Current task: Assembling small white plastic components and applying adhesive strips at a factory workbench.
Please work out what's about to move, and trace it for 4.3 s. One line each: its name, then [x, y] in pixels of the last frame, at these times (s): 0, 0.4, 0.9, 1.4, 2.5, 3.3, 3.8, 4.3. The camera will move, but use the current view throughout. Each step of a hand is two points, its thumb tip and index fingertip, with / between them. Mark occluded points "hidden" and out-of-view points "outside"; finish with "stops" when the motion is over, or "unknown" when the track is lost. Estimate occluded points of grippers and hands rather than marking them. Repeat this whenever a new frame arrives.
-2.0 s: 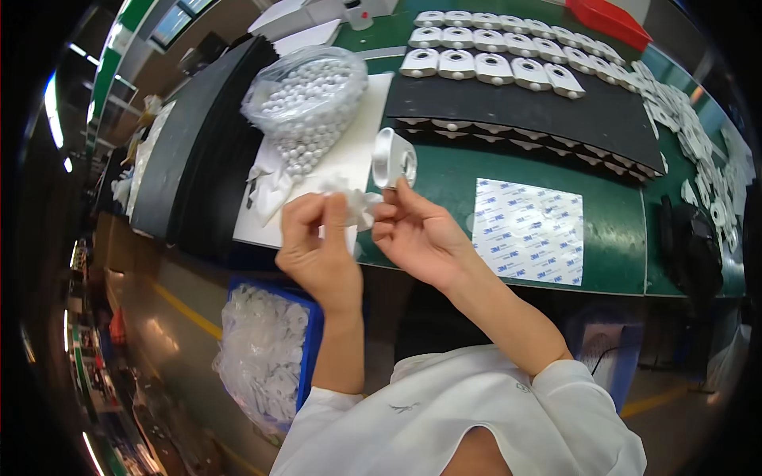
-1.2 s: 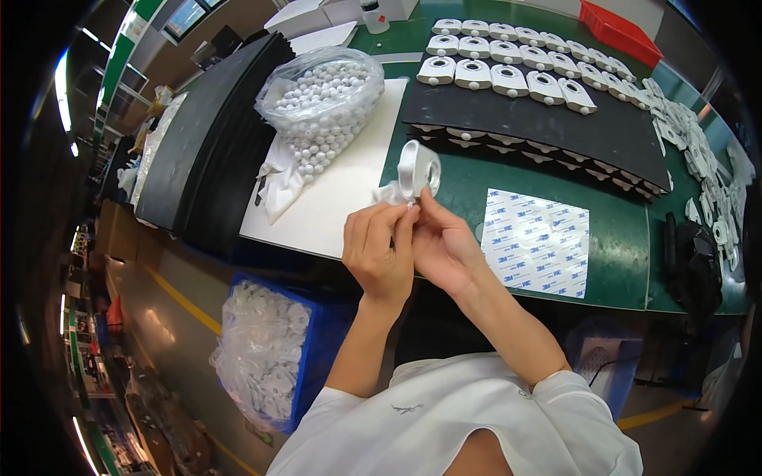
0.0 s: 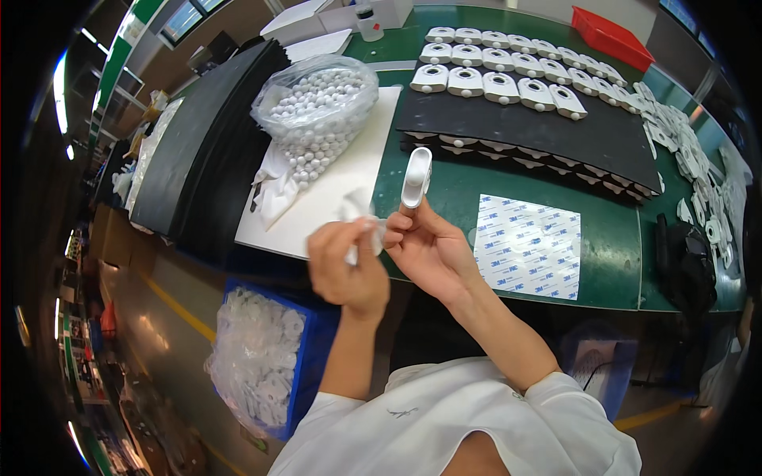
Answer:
white plastic housing: [417, 177] [441, 177] [416, 226] [591, 189] [595, 113] stops
crumpled white wiping cloth: [361, 220] [316, 169] [322, 183] stops
square 3M backing sheet: [527, 246] [527, 246] [527, 246] [527, 246] [533, 231] [626, 286] [634, 413] hidden
left hand: [362, 220]/[357, 222] [314, 186]/[308, 173] [409, 263]/[398, 251] [490, 308]/[476, 222] [490, 264]/[478, 172] [522, 209]/[520, 146] [612, 472]/[642, 465] [613, 474]/outside
right hand: [427, 194]/[412, 201] [447, 196]/[435, 195] [440, 242]/[421, 221] [602, 212]/[611, 181] [562, 274]/[575, 206] [627, 290]/[640, 290] [618, 424]/[610, 428] [624, 410]/[621, 413]

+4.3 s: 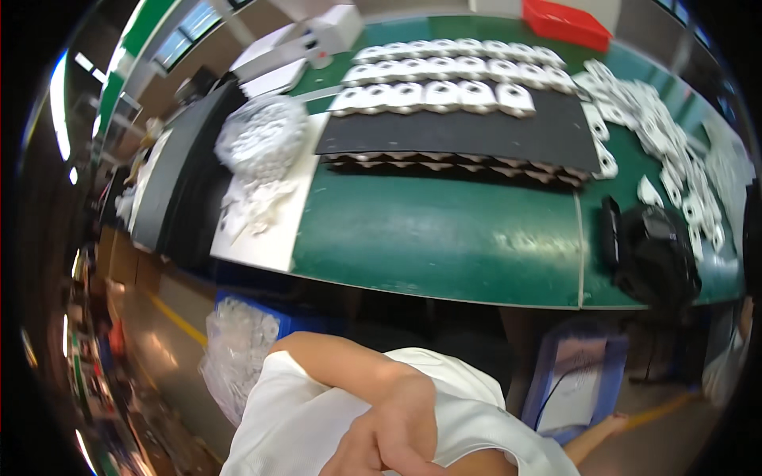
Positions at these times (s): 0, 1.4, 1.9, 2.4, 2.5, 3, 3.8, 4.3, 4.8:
3M adhesive dot sheet: hidden [280, 77] [200, 29] [388, 265] [389, 252] [509, 153] [403, 285] [393, 289] [392, 289]
left hand: outside [273, 82]/[271, 82] [162, 10]/[160, 13] [329, 382]/[333, 381] [340, 370]/[344, 369] [292, 275]/[385, 253] [351, 298]/[369, 275] [359, 279]/[361, 273] [359, 273]/[361, 270]
right hand: [620, 405]/[618, 409] [505, 258]/[501, 244] [502, 253]/[500, 236] [444, 162]/[412, 172] [443, 168]/[426, 168] [586, 233]/[540, 155] [437, 286]/[471, 249] [433, 255]/[432, 239] [417, 251]/[420, 247]

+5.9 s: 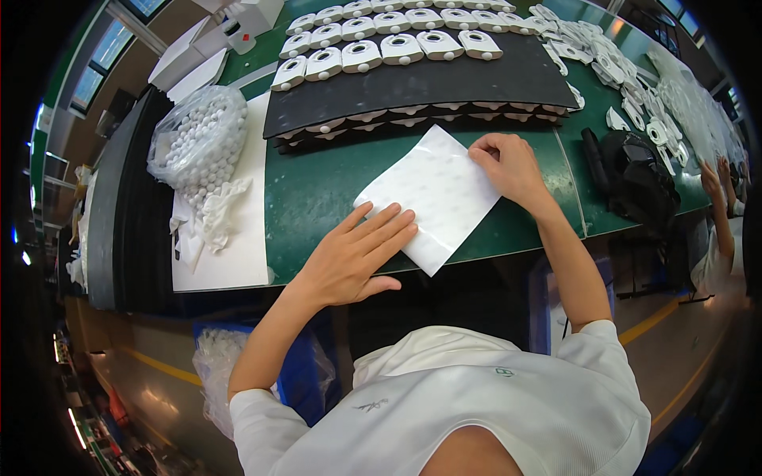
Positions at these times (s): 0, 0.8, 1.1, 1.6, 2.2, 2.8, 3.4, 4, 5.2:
3M adhesive dot sheet: [431, 199] [426, 203] [433, 184] [436, 183] [435, 195] [428, 191] [436, 184] [415, 216] [369, 210]
right hand: [476, 153]/[476, 153] [465, 175]/[461, 155] [444, 234]/[431, 224] [412, 234]/[408, 229] [462, 309]/[448, 309] [421, 268]/[397, 242] [373, 234]/[365, 202] [511, 266]/[479, 218] [471, 136]/[464, 110]

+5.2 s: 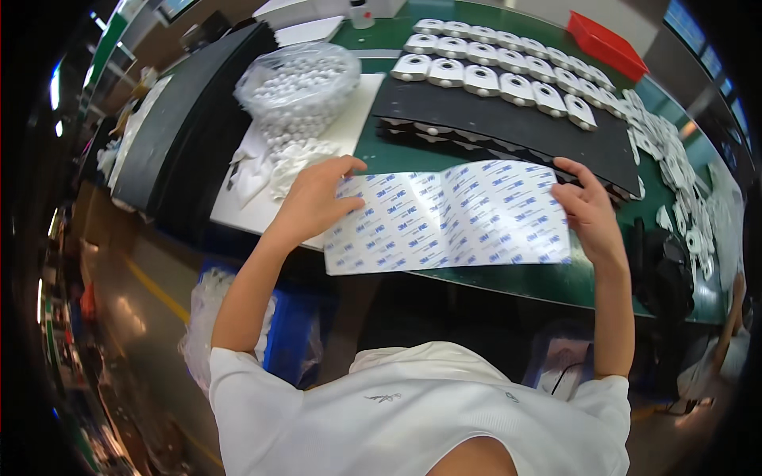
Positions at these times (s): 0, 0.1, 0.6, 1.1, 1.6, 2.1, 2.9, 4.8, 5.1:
3M adhesive dot sheet: [446, 219] [450, 218] [456, 219] [455, 221] [456, 228] [462, 215] [566, 239] [576, 267] [584, 245]
left hand: [359, 206]/[362, 176] [380, 193]/[385, 168] [430, 196]/[439, 179] [433, 196]/[451, 176] [431, 197]/[451, 173] [445, 207]/[445, 169] [444, 209]/[443, 163] outside [352, 5]/outside
right hand: [556, 190]/[554, 165] [555, 198]/[553, 179] [558, 206]/[551, 203] [551, 221]/[546, 218] [549, 246]/[544, 238] [562, 222]/[552, 221] [608, 265]/[615, 251] [608, 291]/[627, 273] [616, 289]/[642, 277]

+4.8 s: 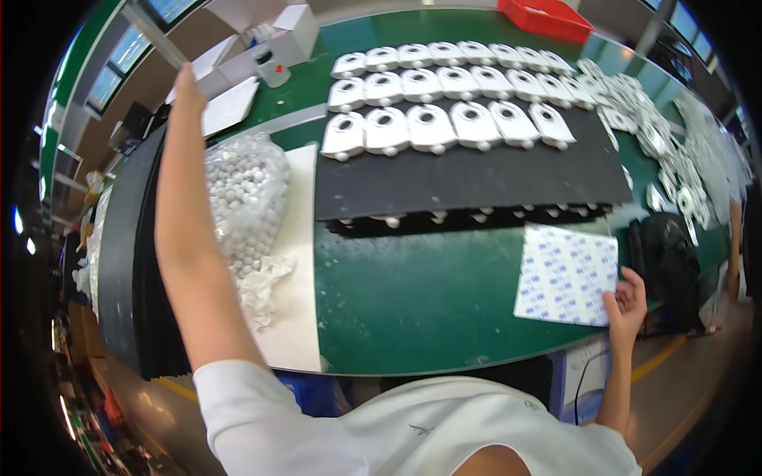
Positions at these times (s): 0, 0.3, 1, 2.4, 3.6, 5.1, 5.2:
3M adhesive dot sheet: [567, 275] [577, 268] [481, 340] [489, 330] [484, 359] [482, 346] [482, 346]
left hand: [185, 62]/[199, 62] [213, 98]/[208, 76] [483, 390]/[489, 371] [477, 380]/[491, 378] [476, 395]/[488, 398] [464, 394]/[477, 394] [464, 394]/[476, 394]
right hand: [607, 295]/[622, 269] [618, 305]/[642, 287] [514, 376]/[521, 369] [510, 372]/[514, 373] [501, 320]/[500, 317] [529, 330]/[528, 325] [533, 317]/[533, 311]

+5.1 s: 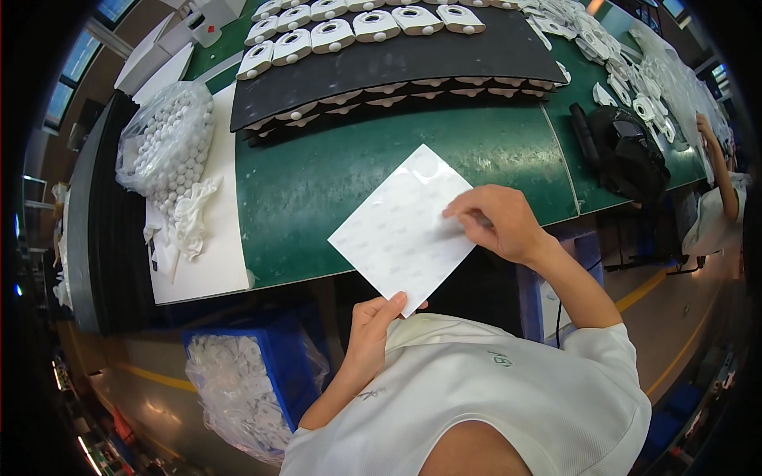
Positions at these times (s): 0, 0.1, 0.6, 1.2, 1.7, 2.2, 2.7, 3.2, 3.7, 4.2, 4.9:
3M adhesive dot sheet: [410, 228] [410, 229] [413, 232] [418, 240] [402, 221] [402, 222] [393, 217] stops
bunch of translucent round film pieces: [458, 217] [455, 205] [472, 147] [440, 189] [476, 161] [513, 148] [480, 261] [438, 293] [479, 301] [646, 306] hidden
left hand: [402, 294]/[420, 299] [402, 294]/[420, 299] [399, 302]/[417, 303] [399, 307]/[416, 315] [395, 290]/[415, 293] [394, 289]/[412, 293] [412, 320]/[429, 319] [436, 307]/[445, 302] [472, 325]/[461, 317] [453, 322]/[461, 307] [399, 283]/[405, 269]
right hand: [465, 214]/[463, 207] [468, 198]/[467, 192] [509, 147]/[507, 134] [457, 178]/[455, 176] [526, 175]/[522, 162] [554, 147]/[531, 141] [509, 226]/[510, 238] [458, 308]/[443, 299] [481, 303]/[487, 277] [655, 298]/[661, 287] [560, 186]/[564, 175]

